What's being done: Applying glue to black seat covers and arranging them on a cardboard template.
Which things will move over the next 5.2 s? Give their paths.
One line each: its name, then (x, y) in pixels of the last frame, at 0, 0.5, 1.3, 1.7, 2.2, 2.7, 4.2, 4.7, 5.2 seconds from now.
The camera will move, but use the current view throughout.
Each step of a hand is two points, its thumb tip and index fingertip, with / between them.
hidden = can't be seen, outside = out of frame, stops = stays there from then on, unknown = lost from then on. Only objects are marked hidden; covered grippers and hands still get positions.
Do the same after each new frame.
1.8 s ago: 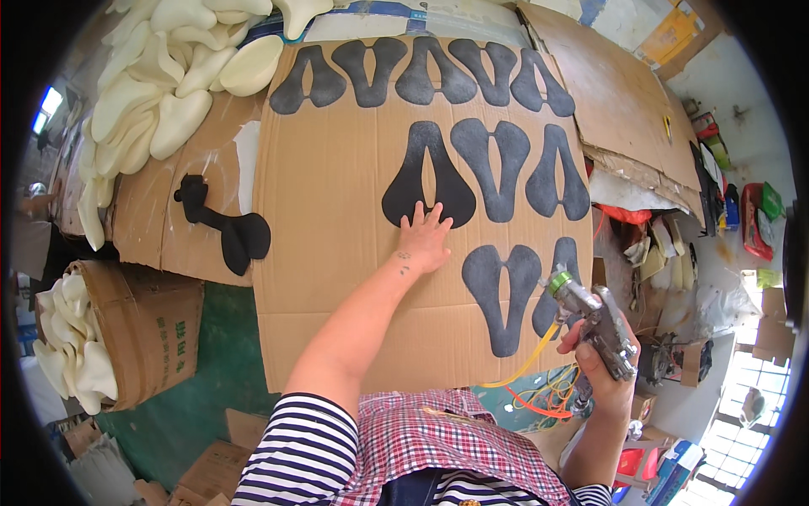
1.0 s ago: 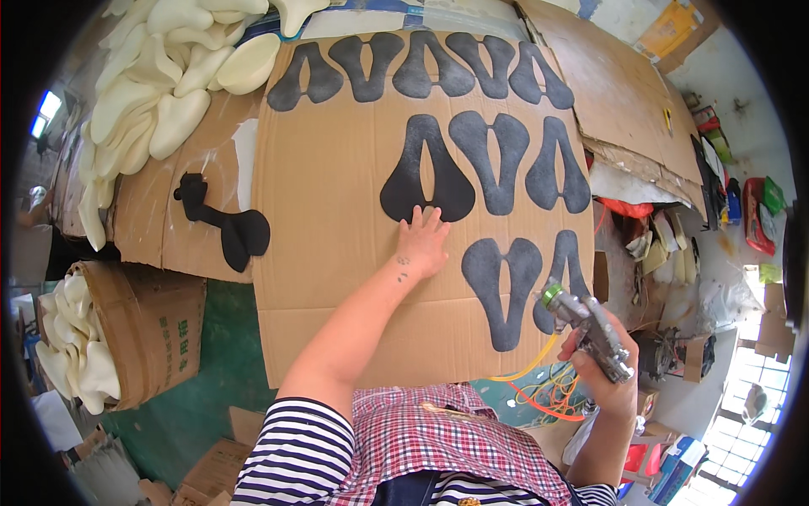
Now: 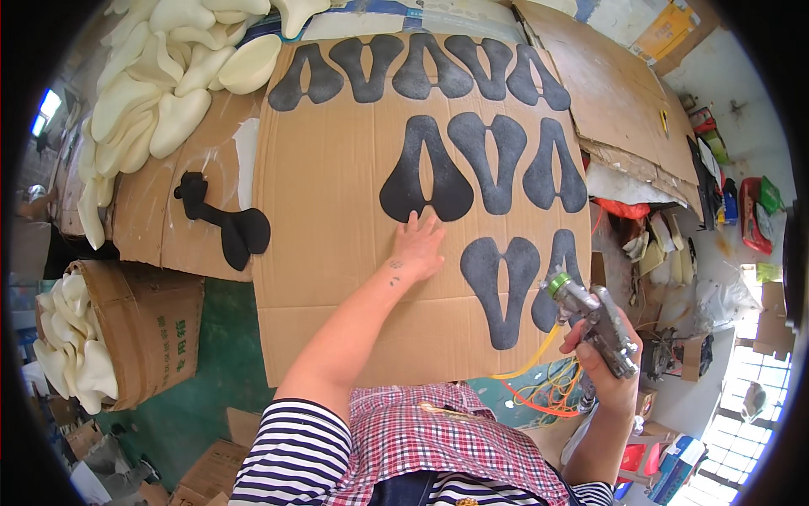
metal glue spray gun: (598, 319) (582, 323) (600, 340) (574, 343) (541, 347) (510, 331) (501, 354) (501, 351) (507, 347)
black seat cover: (239, 231) (239, 231) (239, 231) (239, 231) (239, 231) (221, 234) (377, 242) (370, 245) (384, 249)
left hand: (437, 260)/(439, 229) (356, 262)/(354, 256) (407, 226)/(412, 215) (357, 223)/(360, 217) (357, 220)/(359, 212) (222, 241)/(213, 242) (423, 253)/(406, 218) (424, 241)/(411, 214) (416, 223)/(417, 219)
right hand: (578, 349)/(588, 299) (562, 356)/(570, 306) (579, 369)/(590, 320) (558, 379)/(566, 327) (531, 384)/(533, 331) (505, 364)/(500, 317) (492, 384)/(494, 339) (493, 384)/(495, 336) (500, 377)/(502, 332)

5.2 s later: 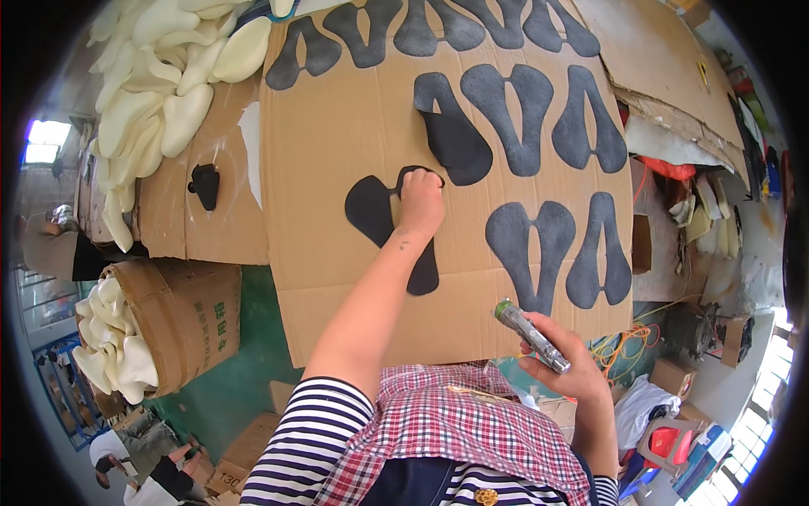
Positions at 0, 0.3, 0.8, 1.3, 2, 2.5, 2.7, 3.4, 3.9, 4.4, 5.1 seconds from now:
metal glue spray gun: (531, 334) (529, 336) (521, 334) (509, 328) (527, 340) (530, 334) (529, 335) (607, 324) (573, 325) (576, 328) (602, 322)
black seat cover: (394, 225) (394, 233) (395, 239) (348, 258) (244, 149) stops
left hand: (436, 190)/(437, 186) (436, 210)/(437, 205) (429, 217)/(433, 214) (354, 222)/(355, 221) (453, 123)/(466, 117) (419, 153)/(425, 154) (407, 156)/(414, 157) (447, 178)/(453, 159) (430, 166)/(422, 151) (449, 173)/(445, 164) (464, 188)/(457, 167)
right hand: (521, 367)/(526, 317) (521, 365)/(524, 316) (512, 362)/(514, 315) (501, 360)/(502, 310) (513, 370)/(523, 321) (516, 368)/(524, 316) (516, 369)/(525, 318) (579, 361)/(603, 302) (553, 358)/(573, 304) (555, 357)/(573, 308) (574, 361)/(600, 300)

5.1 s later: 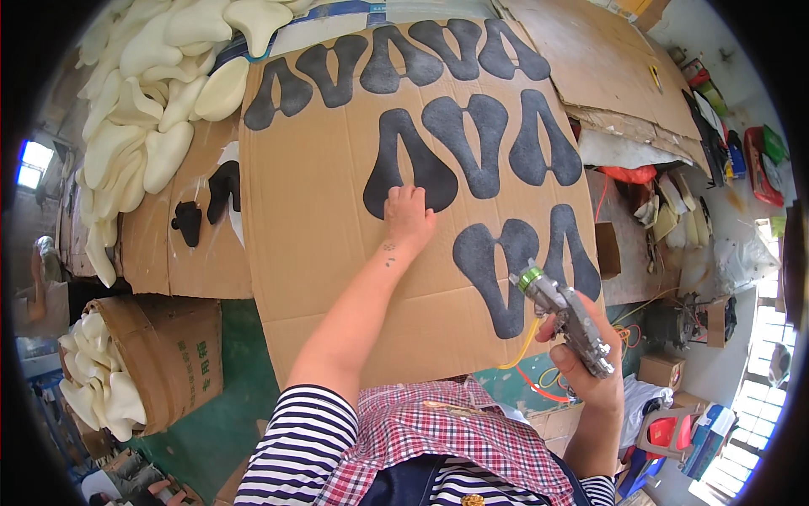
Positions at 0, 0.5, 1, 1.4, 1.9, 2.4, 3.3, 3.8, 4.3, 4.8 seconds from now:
metal glue spray gun: (566, 314) (574, 325) (595, 323) (619, 335) (613, 361) (616, 359) (618, 315) (628, 296) (611, 309) (599, 334)
left hand: (430, 215)/(422, 195) (417, 251)/(414, 237) (383, 228)/(388, 218) (402, 218)/(408, 206) (401, 219)/(407, 206) (401, 220)/(406, 207) (350, 262)/(349, 261) (269, 408)/(269, 409) (314, 397)/(316, 397) (314, 384)/(319, 384)
right hand: (546, 353)/(561, 294) (560, 360)/(567, 307) (578, 364)/(589, 304) (595, 373)/(612, 314) (595, 391)/(609, 334) (598, 391)/(610, 334) (600, 353)/(611, 292) (613, 331)/(619, 271) (590, 349)/(599, 282) (581, 375)/(587, 316)

